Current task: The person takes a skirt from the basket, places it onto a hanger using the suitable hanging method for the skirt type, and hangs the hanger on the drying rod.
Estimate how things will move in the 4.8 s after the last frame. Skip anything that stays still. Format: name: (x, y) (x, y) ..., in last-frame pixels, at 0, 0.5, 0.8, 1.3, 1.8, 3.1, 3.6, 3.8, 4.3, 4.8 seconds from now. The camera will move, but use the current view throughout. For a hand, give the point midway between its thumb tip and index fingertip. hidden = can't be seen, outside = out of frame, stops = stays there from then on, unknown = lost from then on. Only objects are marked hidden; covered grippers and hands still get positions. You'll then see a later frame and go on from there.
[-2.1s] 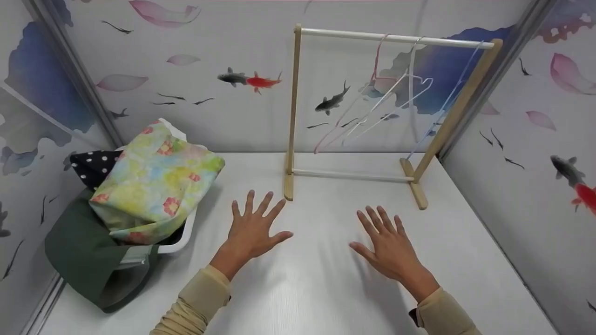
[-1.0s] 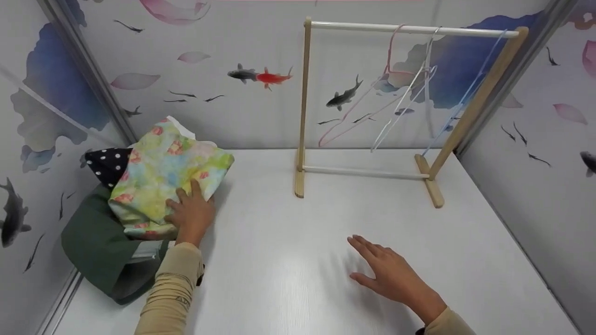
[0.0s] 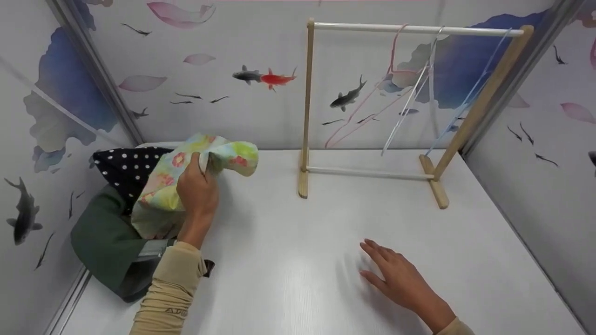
floral yellow-green skirt: (182, 177) (222, 194) (292, 218) (308, 211) (321, 208) (318, 218) (299, 233) (300, 229) stops
left hand: (214, 159) (271, 165) (309, 170) (306, 165) (285, 174) (235, 116) unknown
right hand: (364, 257) (344, 250) (342, 217) (358, 167) (375, 161) (420, 151) (338, 223) (336, 232) (339, 229) unknown

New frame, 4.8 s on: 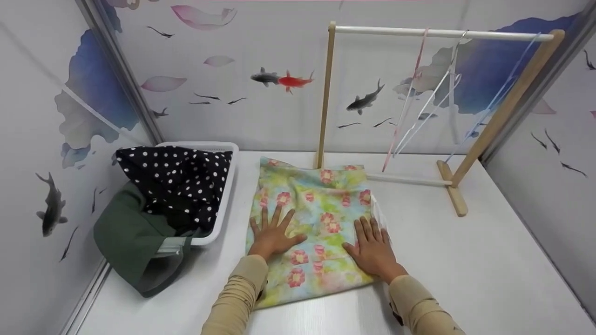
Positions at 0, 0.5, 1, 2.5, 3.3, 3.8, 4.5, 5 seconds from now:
blue wire hanger: (494, 102) (494, 102) (494, 102) (493, 104) (493, 101) (492, 96) (498, 101) (474, 136)

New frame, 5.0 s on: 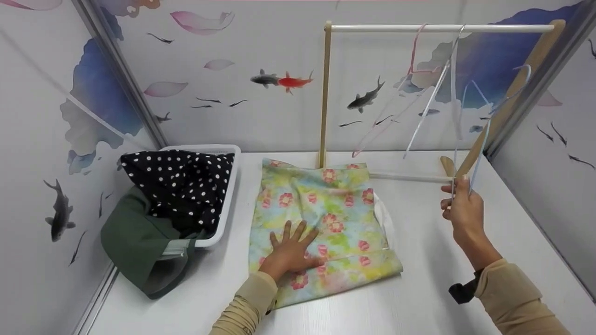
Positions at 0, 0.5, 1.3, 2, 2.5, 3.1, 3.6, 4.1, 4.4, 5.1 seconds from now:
blue wire hanger: (475, 130) (451, 161) (406, 192) (394, 195) (391, 198) (386, 199) (389, 203) (390, 207) (386, 209) (382, 211)
right hand: (455, 182) (445, 200) (414, 225) (405, 233) (404, 246) (403, 247) (406, 251) (407, 261) (401, 265) (390, 268)

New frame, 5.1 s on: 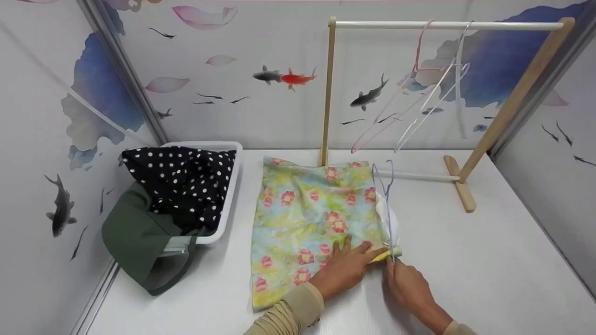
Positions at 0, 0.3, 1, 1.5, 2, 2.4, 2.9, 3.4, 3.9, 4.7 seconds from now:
left hand: (382, 254) (379, 258) (383, 274) (365, 247) (354, 244) (354, 244) (357, 218) (360, 188) (351, 195) (355, 179)
right hand: (392, 267) (391, 265) (386, 271) (391, 261) (394, 252) (391, 253) (393, 249) (392, 226) (391, 216) (389, 217)

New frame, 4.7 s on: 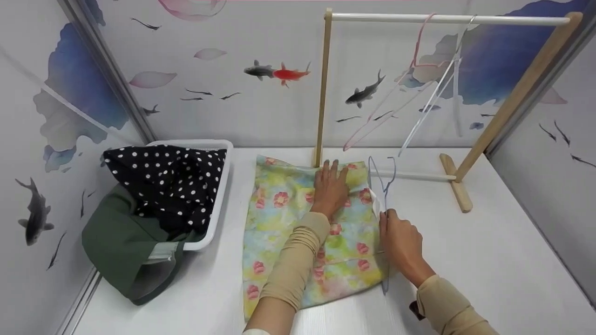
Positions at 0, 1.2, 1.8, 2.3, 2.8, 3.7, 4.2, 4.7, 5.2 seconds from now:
floral yellow-green skirt: (312, 233) (315, 234) (316, 234) (316, 235) (316, 237) (318, 238) (320, 236) (326, 240) (328, 240)
blue wire hanger: (383, 207) (386, 207) (386, 208) (389, 209) (386, 211) (395, 213) (396, 213) (392, 214) (398, 215)
left hand: (351, 179) (352, 169) (360, 172) (366, 176) (365, 182) (381, 208) (374, 203) (388, 203) (372, 200)
right hand: (386, 219) (388, 220) (386, 222) (388, 223) (386, 226) (397, 226) (398, 227) (392, 230) (399, 228)

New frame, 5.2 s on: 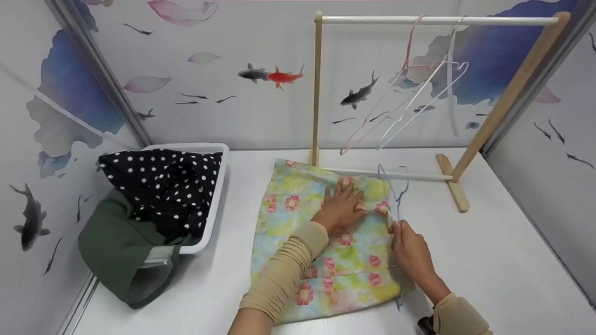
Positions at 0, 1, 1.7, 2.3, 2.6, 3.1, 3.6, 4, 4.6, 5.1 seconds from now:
blue wire hanger: (394, 216) (394, 218) (395, 217) (386, 218) (385, 218) (380, 218) (372, 218) (361, 216) (351, 216) (345, 218)
right hand: (394, 229) (399, 228) (401, 227) (390, 232) (390, 247) (388, 256) (380, 254) (368, 253) (357, 250) (348, 251)

